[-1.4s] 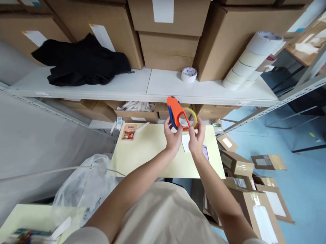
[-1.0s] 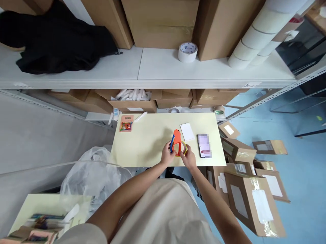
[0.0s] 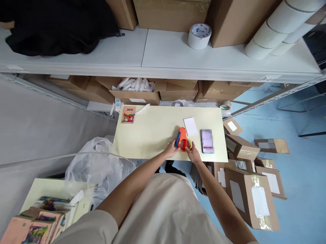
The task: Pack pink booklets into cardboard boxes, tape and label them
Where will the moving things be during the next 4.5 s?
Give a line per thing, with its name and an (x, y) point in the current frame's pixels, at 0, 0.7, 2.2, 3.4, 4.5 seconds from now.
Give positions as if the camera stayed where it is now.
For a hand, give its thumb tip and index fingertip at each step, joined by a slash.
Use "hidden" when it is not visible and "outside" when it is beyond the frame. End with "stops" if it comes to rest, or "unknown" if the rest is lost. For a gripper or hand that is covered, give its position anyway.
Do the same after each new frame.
white foam wrapping sheet: (0, 0) hidden (77, 167) (132, 159) (134, 132)
right hand: (186, 147)/(192, 142) (174, 146)/(174, 135) (31, 185)/(40, 178) (166, 137)/(168, 134) (166, 142)/(167, 132)

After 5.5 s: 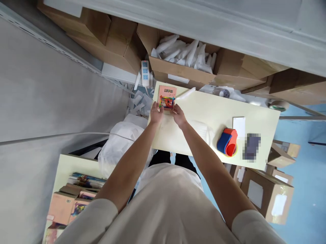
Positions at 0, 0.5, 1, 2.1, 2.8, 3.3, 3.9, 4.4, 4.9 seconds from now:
white foam wrapping sheet: (183, 136) (183, 136) (183, 136) (212, 145) (203, 137) (204, 138) (191, 136) (180, 128) (166, 99)
pink booklet: (167, 98) (188, 126) (199, 138) (201, 142) (198, 138) (202, 139) (188, 135) (179, 129) (166, 100)
left hand: (162, 106)/(159, 101) (178, 134)/(178, 131) (191, 147)/(194, 138) (198, 138)/(202, 140) (194, 142)/(192, 135) (201, 143)/(198, 138) (180, 136)/(179, 135) (174, 134)/(173, 132) (158, 104)/(156, 102)
right hand: (169, 109)/(170, 104) (194, 134)/(192, 132) (205, 147)/(205, 140) (203, 149)/(198, 140) (202, 145)/(203, 140) (205, 146)/(204, 140) (192, 144)/(194, 138) (183, 139)/(184, 132) (169, 115)/(171, 105)

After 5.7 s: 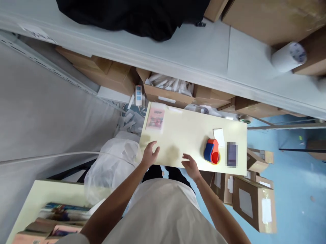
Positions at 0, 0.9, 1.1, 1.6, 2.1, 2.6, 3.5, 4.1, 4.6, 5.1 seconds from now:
small cardboard box with white labels: hidden outside outside outside outside outside outside outside (199, 218) (200, 172)
left hand: (158, 147)/(157, 142) (170, 190)/(166, 183) (158, 212)/(154, 204) outside outside outside outside outside (157, 236)/(150, 228) (174, 164)/(173, 158)
right hand: (182, 161)/(182, 155) (198, 174)/(191, 169) (185, 181)/(178, 178) outside outside outside outside outside (234, 211)/(230, 196) (226, 177)/(224, 169)

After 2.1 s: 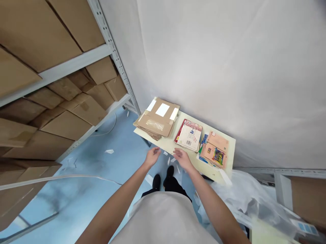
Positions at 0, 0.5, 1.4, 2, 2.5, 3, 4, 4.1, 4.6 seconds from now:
small cardboard box with white labels: (158, 117) (159, 115) (158, 131) (235, 209) outside outside outside outside outside
left hand: (162, 150)/(160, 148) (157, 129)/(156, 130) (137, 133)/(136, 137) (222, 178)/(214, 173) outside outside outside outside outside
right hand: (173, 154)/(173, 149) (167, 130)/(169, 127) (158, 154)/(163, 154) outside outside outside outside outside outside

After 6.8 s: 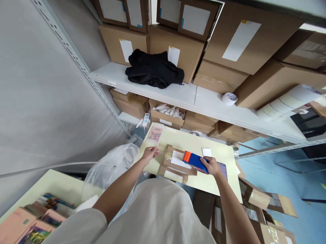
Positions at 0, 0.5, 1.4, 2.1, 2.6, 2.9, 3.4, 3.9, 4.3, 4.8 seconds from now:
orange and blue tape dispenser: (196, 161) (194, 160) (206, 162) (204, 162) (207, 162) (205, 167) (207, 170) stops
small cardboard box with white labels: (177, 164) (176, 164) (180, 156) (177, 152) (179, 153) (175, 155) (180, 155) stops
left hand: (158, 146)/(157, 151) (166, 155)/(165, 156) (170, 161)/(169, 145) (191, 171)/(192, 158) (180, 154)/(179, 144) (160, 149)/(156, 145) (163, 145)/(163, 142) (162, 151)/(162, 147) (166, 156)/(165, 143) (163, 149)/(163, 142)
right hand: (201, 159)/(206, 166) (199, 158)/(204, 166) (210, 161)/(213, 168) (203, 162)/(208, 164) (206, 168)/(207, 169) (203, 174)/(204, 168) (194, 157)/(197, 152) (197, 165)/(196, 160) (190, 165)/(196, 155) (198, 165)/(199, 157)

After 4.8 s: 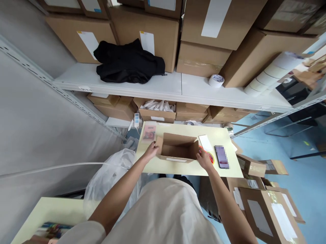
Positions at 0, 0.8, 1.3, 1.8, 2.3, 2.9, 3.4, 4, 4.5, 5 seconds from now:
orange and blue tape dispenser: (210, 158) (210, 158) (210, 158) (210, 158) (210, 158) (210, 158) (210, 158) (210, 158) (202, 155) (197, 140)
white foam wrapping sheet: (149, 132) (149, 132) (150, 131) (151, 131) (181, 123) (181, 141) (180, 141) hidden hidden hidden
pink booklet: (149, 132) (149, 132) (150, 132) (151, 133) (180, 124) (181, 141) (180, 141) hidden hidden hidden
small cardboard box with white labels: (177, 148) (180, 142) (178, 143) (178, 143) (178, 143) (181, 143) (179, 140) (177, 142) (178, 142) (178, 147)
left hand: (159, 147)/(159, 140) (167, 153)/(163, 139) (148, 137)/(147, 135) (146, 136)/(146, 134) (165, 131)/(171, 127) (171, 141)/(171, 133) (172, 163)/(169, 146) (165, 145)/(157, 135) (171, 151)/(175, 139) (168, 155)/(174, 146)
right hand: (197, 154)/(197, 146) (188, 155)/(194, 144) (187, 155)/(197, 143) (187, 154)/(197, 143) (188, 154)/(196, 141) (190, 153)/(197, 140) (197, 153)/(190, 145) (190, 142)/(193, 132) (199, 158)/(202, 155) (204, 141)/(202, 146)

